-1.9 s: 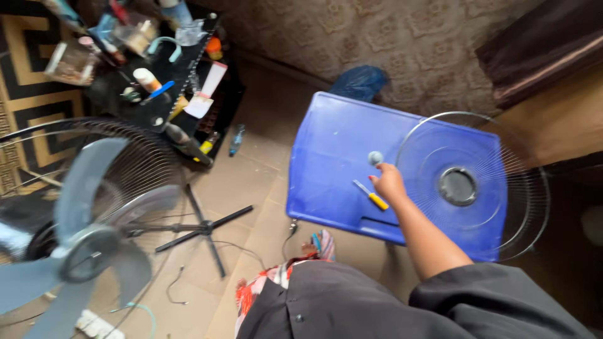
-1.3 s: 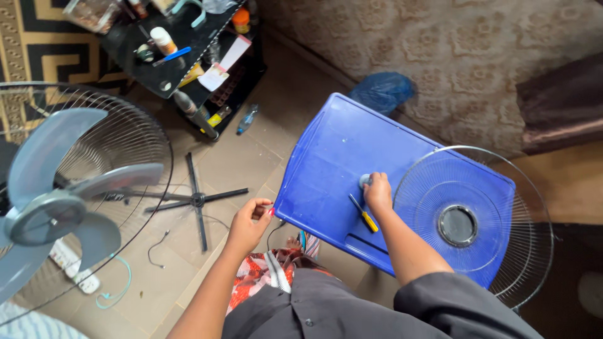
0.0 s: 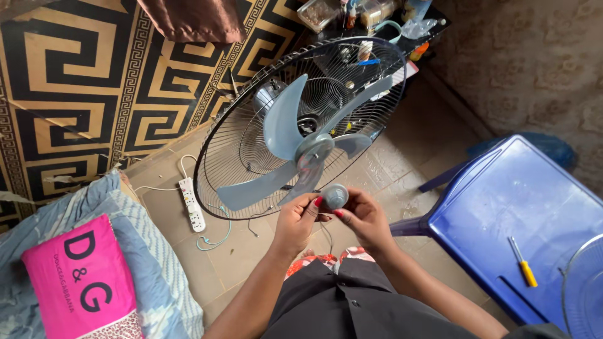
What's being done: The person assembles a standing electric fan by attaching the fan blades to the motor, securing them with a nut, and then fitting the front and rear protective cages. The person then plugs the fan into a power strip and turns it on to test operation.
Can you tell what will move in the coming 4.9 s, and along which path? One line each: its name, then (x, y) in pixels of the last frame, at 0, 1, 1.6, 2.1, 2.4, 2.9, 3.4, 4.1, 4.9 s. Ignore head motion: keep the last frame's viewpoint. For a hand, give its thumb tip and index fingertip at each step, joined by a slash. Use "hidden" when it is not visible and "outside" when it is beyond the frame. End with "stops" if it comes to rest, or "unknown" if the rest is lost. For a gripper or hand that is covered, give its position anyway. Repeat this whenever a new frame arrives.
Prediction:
round grey blade nut: (334, 196) (329, 190) (328, 189) (328, 189) (328, 188) (328, 188) (316, 161) (317, 156) (319, 153)
left hand: (318, 200)/(329, 199) (315, 202)/(319, 196) (320, 206)/(322, 195) (320, 205)/(322, 199) (320, 205)/(322, 199) (319, 206)/(320, 199) (164, 105)/(174, 105) (273, 114)/(268, 89) (272, 118)/(262, 90)
right hand: (341, 210)/(341, 191) (346, 191)/(339, 193) (346, 192)/(340, 195) (346, 193)/(340, 196) (347, 192)/(338, 193) (328, 199)/(337, 188) (313, 170)/(325, 164) (312, 166)/(322, 159) (314, 164)/(323, 156)

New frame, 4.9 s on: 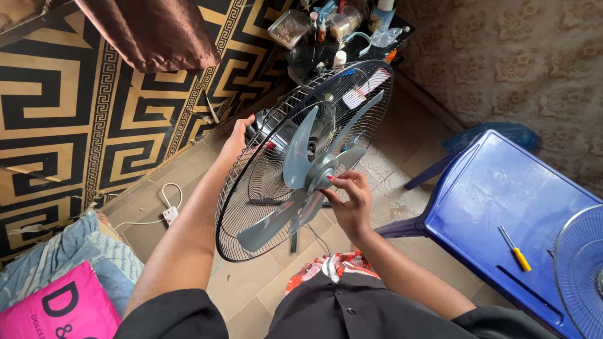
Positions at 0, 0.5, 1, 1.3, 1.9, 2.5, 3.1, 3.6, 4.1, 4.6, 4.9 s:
right hand: (323, 190)/(331, 180) (333, 182)/(332, 180) (330, 187)/(334, 178) (334, 183)/(335, 182) (333, 182)/(332, 183) (336, 181)/(334, 184) (333, 183)/(335, 179) (326, 186)/(335, 177) (322, 184)/(328, 175) (322, 180)/(331, 177) (330, 182)/(333, 183)

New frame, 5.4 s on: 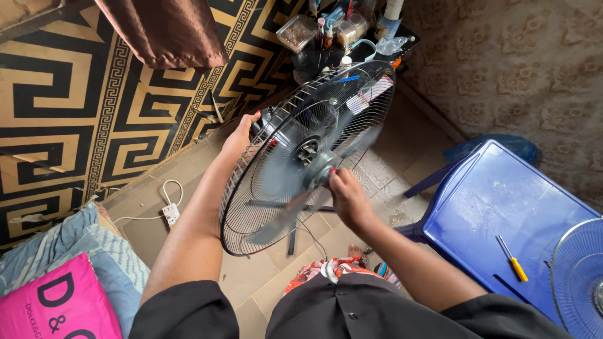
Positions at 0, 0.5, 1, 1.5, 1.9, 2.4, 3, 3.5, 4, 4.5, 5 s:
left hand: (268, 141)/(258, 122) (253, 142)/(244, 115) (292, 231)/(269, 236) (295, 184)/(294, 184) (295, 180)/(295, 177) (301, 180)/(302, 176) (301, 178)/(301, 175) (297, 175)/(298, 171) (297, 179)/(296, 175) (295, 180)/(295, 176) (300, 187)/(298, 183)
right hand: (332, 187)/(330, 179) (328, 189)/(326, 185) (317, 184)/(328, 180) (314, 178)/(323, 180) (317, 185)/(326, 174) (330, 171)/(314, 186) (323, 166)/(325, 175) (320, 166)/(327, 173) (324, 165)/(314, 176) (316, 168)/(325, 178) (322, 177)/(324, 180)

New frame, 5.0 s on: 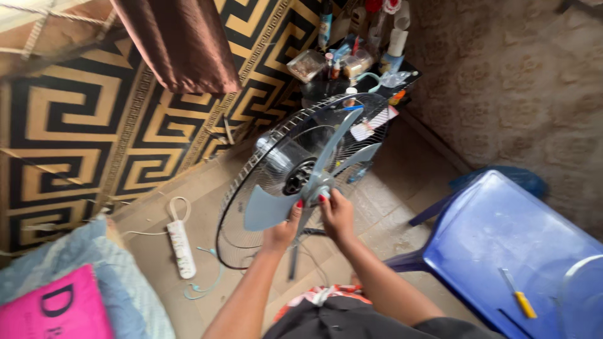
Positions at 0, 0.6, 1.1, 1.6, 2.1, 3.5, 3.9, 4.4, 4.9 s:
round wire front fan grille: (584, 299) (584, 299) (584, 299) (584, 299) (584, 299) outside (586, 279) (450, 298) (380, 250)
left hand: (300, 204)/(299, 200) (277, 231)/(272, 222) (271, 259)/(270, 252) (354, 264)/(351, 257) (479, 306)/(475, 304) (560, 309)/(544, 290) (437, 293)/(438, 296) (325, 306)/(308, 295) (260, 305)/(261, 296)
right hand: (322, 197)/(324, 200) (329, 233)/(336, 235) (376, 261)/(380, 264) (453, 298)/(456, 295) outside outside outside (546, 295)/(558, 257) (484, 203)/(480, 159)

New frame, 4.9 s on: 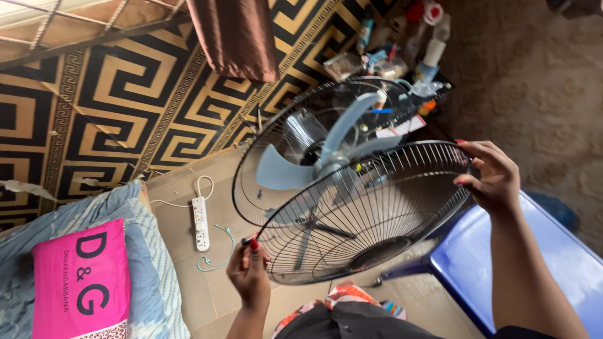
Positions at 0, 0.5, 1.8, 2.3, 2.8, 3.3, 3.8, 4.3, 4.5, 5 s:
round wire front fan grille: (366, 217) (336, 167) (332, 168) (331, 167) (335, 166) (336, 162) (335, 166) (329, 175) (327, 177) (324, 179)
standing fan with rear cage: (316, 153) (316, 153) (316, 153) (316, 153) (316, 153) (316, 153) (316, 153) (320, 160) (318, 163) (315, 167)
left hand: (256, 245)/(258, 240) (234, 199)/(234, 200) (238, 195)/(224, 186) (240, 194)/(233, 185) (243, 193)/(237, 188) (243, 194)/(236, 189) (240, 199)/(232, 195) (228, 202)/(223, 201) (218, 205)/(215, 205) (212, 207)/(210, 209)
right hand: (457, 180)/(462, 143) (412, 109)/(413, 79) (405, 116)/(407, 91) (407, 119)/(411, 94) (411, 117)/(414, 90) (407, 113)/(410, 89) (409, 117)/(416, 87) (442, 114)/(432, 116) stops

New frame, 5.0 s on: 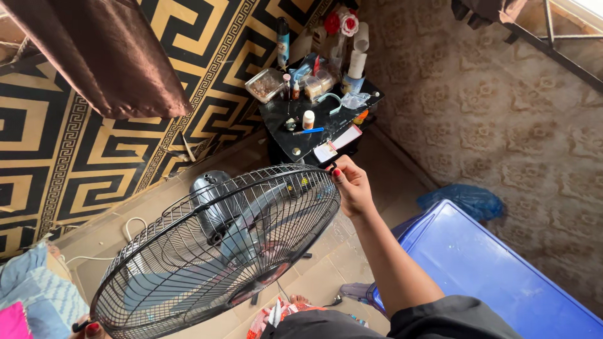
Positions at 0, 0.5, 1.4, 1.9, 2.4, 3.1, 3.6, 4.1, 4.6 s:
round wire front fan grille: (224, 256) (223, 257) (215, 252) (214, 251) (225, 244) (240, 234) (240, 234) (238, 234) (233, 239)
standing fan with rear cage: (224, 229) (221, 228) (211, 231) (206, 231) (202, 238) (209, 235) (210, 238) (207, 237) (204, 241)
left hand: (92, 315)/(91, 317) (88, 317)/(90, 321) (91, 319)/(91, 325) (97, 321)/(88, 322) (116, 309)/(103, 308) (126, 312)/(99, 316) (113, 327)/(119, 307) (107, 317)/(121, 304) (94, 330)/(128, 279)
right hand: (335, 171)/(330, 174) (327, 168)/(326, 169) (317, 170)/(305, 157) (307, 194)/(304, 152) (307, 183)/(305, 152) (328, 170)/(322, 137) (330, 174)/(317, 148) (329, 174)/(311, 147) (325, 176)/(314, 146)

